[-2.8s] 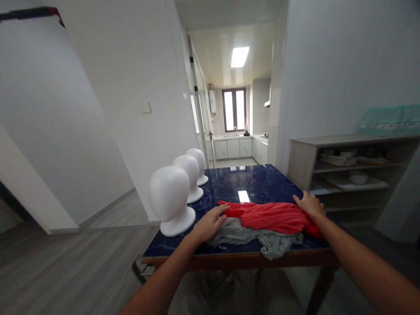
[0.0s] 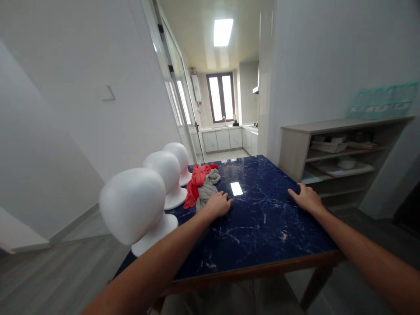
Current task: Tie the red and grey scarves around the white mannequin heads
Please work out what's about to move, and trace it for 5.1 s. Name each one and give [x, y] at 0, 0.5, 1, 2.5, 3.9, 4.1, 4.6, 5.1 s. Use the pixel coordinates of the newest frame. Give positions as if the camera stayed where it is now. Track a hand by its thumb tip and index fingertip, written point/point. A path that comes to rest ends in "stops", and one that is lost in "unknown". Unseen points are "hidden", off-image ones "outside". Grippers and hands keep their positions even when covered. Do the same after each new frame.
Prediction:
white mannequin head: [136, 210] [136, 210] [136, 210] [136, 210] [136, 210] [141, 210] [157, 208] [233, 178]
left hand: [232, 199]/[228, 195] [225, 224]/[227, 218] [222, 224]/[226, 219] [221, 224]/[226, 220] [144, 208]/[87, 193] [156, 206]/[106, 189] [170, 206]/[110, 185] [245, 178]/[224, 154]
right hand: [289, 189]/[298, 185] [272, 198]/[275, 190] stops

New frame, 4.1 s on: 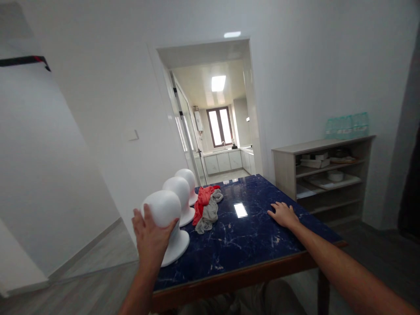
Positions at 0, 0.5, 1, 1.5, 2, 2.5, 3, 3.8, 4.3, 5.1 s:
grey scarf: [209, 214] [209, 214] [209, 214] [209, 214] [213, 208] [214, 217] [202, 231] [213, 210] [260, 196] [267, 174]
white mannequin head: [164, 222] [179, 217] [232, 193] [233, 196] stops
left hand: [177, 217]/[146, 205] [189, 215]/[155, 200] [241, 192]/[224, 175] [247, 198]/[226, 182] [214, 216]/[211, 211] [212, 234]/[212, 237] [172, 210]/[177, 214] [205, 181]/[215, 190] [177, 173]/[178, 175] [201, 172]/[198, 168]
right hand: [268, 210]/[271, 204] [268, 210]/[271, 205] [268, 210]/[271, 204] [268, 210]/[271, 205] [269, 210]/[271, 205] [269, 210]/[271, 205] [268, 210]/[271, 205] [197, 241]/[197, 219] [261, 185]/[261, 184] [262, 155]/[261, 161]

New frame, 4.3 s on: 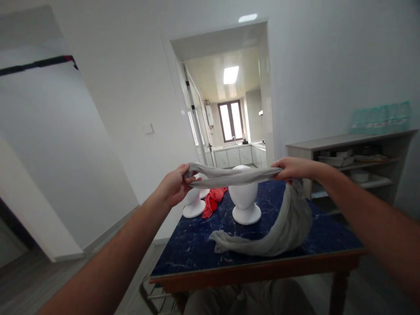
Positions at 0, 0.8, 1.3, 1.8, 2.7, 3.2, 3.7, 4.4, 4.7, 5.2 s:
grey scarf: [276, 192] [280, 169] [277, 209] [282, 217] [280, 224] stops
left hand: [189, 165]/[191, 167] [212, 165]/[209, 162] [221, 179]/[218, 179] [226, 212]/[233, 207] [245, 220]/[238, 214] [243, 220]/[235, 215] [247, 220]/[248, 217] [251, 221]/[249, 218] [250, 219]/[248, 217] [246, 217]/[245, 214]
right hand: [275, 181]/[275, 180] [277, 150]/[276, 156] [260, 174]/[259, 177] unknown

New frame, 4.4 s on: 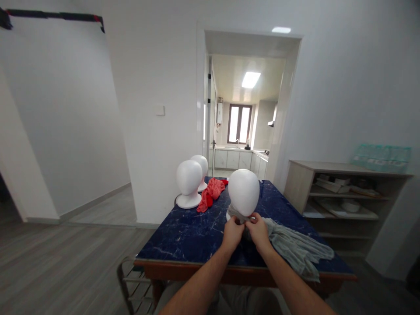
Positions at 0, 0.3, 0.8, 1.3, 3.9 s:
grey scarf: [277, 236] [279, 237] [278, 236] [278, 237] [276, 223]
left hand: [245, 225]/[244, 222] [244, 223]/[243, 221] [241, 220]/[240, 217] [243, 224]/[241, 215] [231, 229]/[232, 205]
right hand: [245, 222]/[246, 216] [252, 222]/[250, 216] [256, 222]/[249, 215] [252, 228]/[244, 219] [240, 214]/[246, 201]

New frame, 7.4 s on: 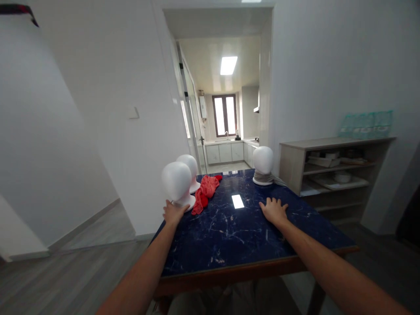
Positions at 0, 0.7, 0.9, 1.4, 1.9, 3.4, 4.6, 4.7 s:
light red scarf: [205, 191] [205, 191] [205, 191] [205, 191] [205, 191] [181, 163] [246, 162] [250, 166]
white mannequin head: [178, 186] [176, 185] [194, 186] [235, 190] stops
right hand: [261, 203]/[268, 202] [261, 203]/[268, 201] [261, 203]/[268, 201] [262, 203]/[268, 201] [262, 203]/[268, 201] [272, 193]/[275, 191] [246, 213]/[229, 204] [246, 205]/[234, 195]

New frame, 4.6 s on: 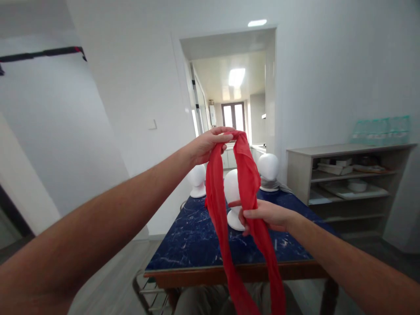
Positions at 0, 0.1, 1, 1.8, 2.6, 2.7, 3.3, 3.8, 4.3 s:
light red scarf: [244, 171] [248, 174] [253, 185] [268, 216] [258, 233] [259, 233] [247, 224] [241, 223] [242, 221]
left hand: [236, 139]/[237, 134] [239, 146]/[241, 138] [215, 169]/[219, 163] [218, 187]/[217, 187] [235, 219]/[239, 215] [238, 223]/[241, 217] [243, 222]/[242, 217] [243, 224]/[242, 215] unknown
right hand: [244, 214]/[231, 206] [245, 207]/[236, 199] [263, 196]/[266, 198] [254, 190]/[255, 190] [247, 205]/[251, 209] [246, 208]/[249, 210] [248, 220]/[249, 218] [240, 222]/[239, 222] [240, 221]/[240, 222]

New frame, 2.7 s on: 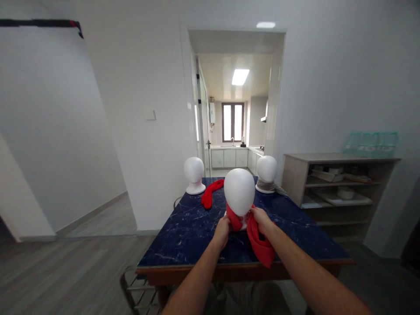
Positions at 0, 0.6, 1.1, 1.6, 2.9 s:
light red scarf: [256, 234] [245, 225] [238, 223] stops
right hand: [244, 208]/[247, 210] [246, 220]/[247, 218] [238, 222]/[237, 222] [238, 221]/[237, 222] [238, 227]/[237, 232]

